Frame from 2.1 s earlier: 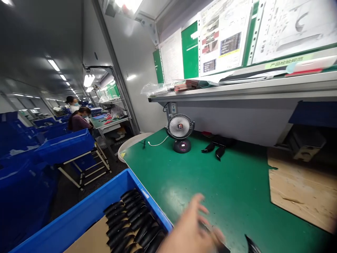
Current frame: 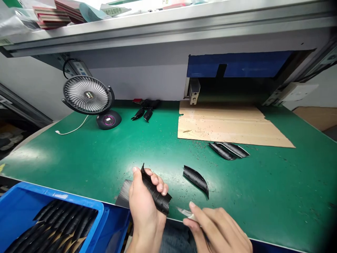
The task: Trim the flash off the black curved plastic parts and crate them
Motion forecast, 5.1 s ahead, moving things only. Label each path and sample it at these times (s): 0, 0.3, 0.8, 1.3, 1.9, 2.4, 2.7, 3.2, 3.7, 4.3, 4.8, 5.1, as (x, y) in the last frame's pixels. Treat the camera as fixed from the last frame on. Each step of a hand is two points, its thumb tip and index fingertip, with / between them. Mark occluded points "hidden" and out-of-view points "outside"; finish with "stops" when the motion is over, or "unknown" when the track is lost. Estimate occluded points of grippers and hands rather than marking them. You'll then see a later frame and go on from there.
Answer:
white utility knife: (194, 211) (196, 209) (237, 193) (194, 219) (181, 214) (212, 223) (208, 203) (244, 162) (241, 221) (196, 211) (194, 200) (209, 207)
black curved plastic part: (156, 192) (168, 194) (178, 174) (179, 167) stops
black curved plastic part: (196, 179) (196, 179) (206, 181) (164, 191) (161, 194) (166, 194) (183, 179) (164, 163) (168, 162) stops
black curved plastic part: (222, 151) (222, 151) (222, 151) (222, 151) (222, 151) (222, 151) (222, 151) (220, 150) (194, 195) (163, 191) (162, 192) (160, 189)
left hand: (141, 166)/(150, 174) (154, 164)/(163, 175) (179, 153)/(178, 152) (158, 156)/(161, 158) (148, 155)/(156, 164) (154, 155)/(159, 163) (177, 169)/(175, 160) (178, 168)/(172, 155) (204, 166)/(203, 168) (151, 161)/(152, 182) (151, 162)/(150, 185) (150, 163)/(149, 181)

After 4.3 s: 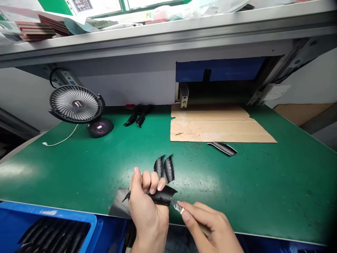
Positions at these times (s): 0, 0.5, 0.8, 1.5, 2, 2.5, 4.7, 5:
white utility knife: (183, 212) (182, 202) (192, 206) (238, 178) (210, 191) (183, 209) (236, 193) (236, 193)
black curved plastic part: (158, 167) (158, 167) (158, 167) (158, 167) (158, 167) (158, 167) (151, 215) (116, 207)
black curved plastic part: (157, 196) (156, 197) (155, 194) (211, 168) (209, 171) stops
black curved plastic part: (224, 148) (224, 148) (224, 148) (224, 148) (179, 178) (158, 196) (210, 169) (210, 169)
left hand: (140, 167)/(141, 188) (140, 169)/(140, 191) (140, 169)/(139, 187) (193, 177)/(181, 168) (170, 160)/(173, 159) (135, 171)/(139, 196) (120, 214)/(121, 205) (75, 206)/(85, 197)
right hand: (184, 210)/(173, 205) (186, 210)/(178, 200) (195, 210)/(194, 197) (233, 171)/(231, 172) (208, 180)/(199, 171) (186, 212)/(177, 214) (153, 226)/(149, 206) (136, 213)/(127, 202)

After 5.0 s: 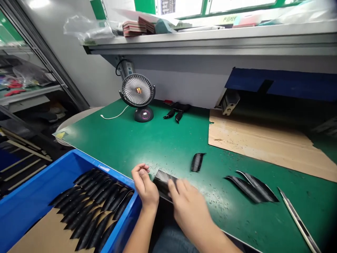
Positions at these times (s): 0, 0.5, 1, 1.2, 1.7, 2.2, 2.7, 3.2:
black curved plastic part: (163, 186) (166, 176) (169, 183) (178, 199) (165, 179) (162, 178) (177, 188) (179, 185)
left hand: (142, 171)/(145, 166) (143, 174)/(145, 172) (144, 174)/(146, 172) (144, 174)/(146, 172) (145, 174)/(147, 171) (146, 173)/(148, 171) (146, 173)/(148, 171) (151, 170)/(150, 168)
right hand: (185, 198)/(176, 185) (180, 193)/(179, 183) (178, 195)/(177, 182) (180, 201)/(176, 186) (180, 195)/(178, 184) (182, 204)/(177, 186) (181, 194)/(179, 183) (188, 191)/(186, 178)

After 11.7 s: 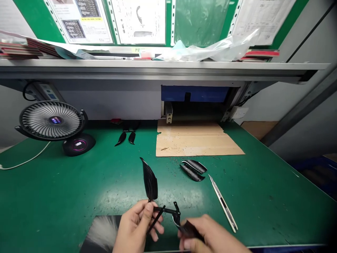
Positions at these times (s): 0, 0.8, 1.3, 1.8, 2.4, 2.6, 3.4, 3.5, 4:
white utility knife: (223, 204) hidden hidden hidden (239, 206) (186, 213) (161, 231) (159, 229) (173, 226)
black curved plastic part: (150, 181) (77, 208) (15, 231) (123, 216) (142, 208) (143, 209) (136, 216) (136, 215) (141, 217)
black curved plastic part: hidden hidden hidden (157, 191) (166, 188) stops

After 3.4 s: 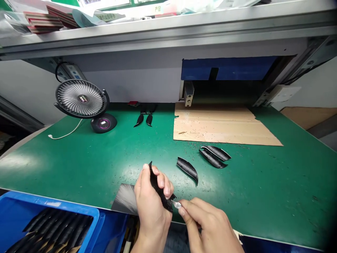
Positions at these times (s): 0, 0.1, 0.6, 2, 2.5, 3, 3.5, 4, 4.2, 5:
white utility knife: (180, 207) (179, 204) (196, 206) (180, 206) (179, 206) (202, 210) (198, 218) (216, 166) (219, 209) (190, 207)
black curved plastic part: (160, 190) (159, 189) (165, 191) (170, 166) stops
black curved plastic part: (187, 169) (187, 169) (187, 169) (163, 184) (160, 188) (161, 184) (168, 180) (165, 171) (163, 166) (163, 166)
black curved plastic part: (212, 159) (212, 159) (212, 159) (212, 159) (212, 159) (212, 159) (212, 159) (206, 156) (187, 195) (162, 191)
left hand: (150, 163)/(158, 174) (150, 163)/(158, 174) (151, 165)/(159, 176) (154, 158)/(158, 162) (149, 162)/(157, 170) (149, 162)/(155, 166) (152, 159)/(156, 163) (160, 151)/(157, 149) (187, 164)/(194, 175) (142, 171)/(144, 191)
right hand: (185, 210)/(178, 216) (185, 209)/(177, 208) (184, 199)/(181, 192) (186, 212)/(175, 210) (185, 211)/(178, 213) (185, 205)/(190, 195) (195, 205)/(188, 206) (217, 166)/(208, 159) (215, 196)/(195, 199) (187, 204)/(178, 213)

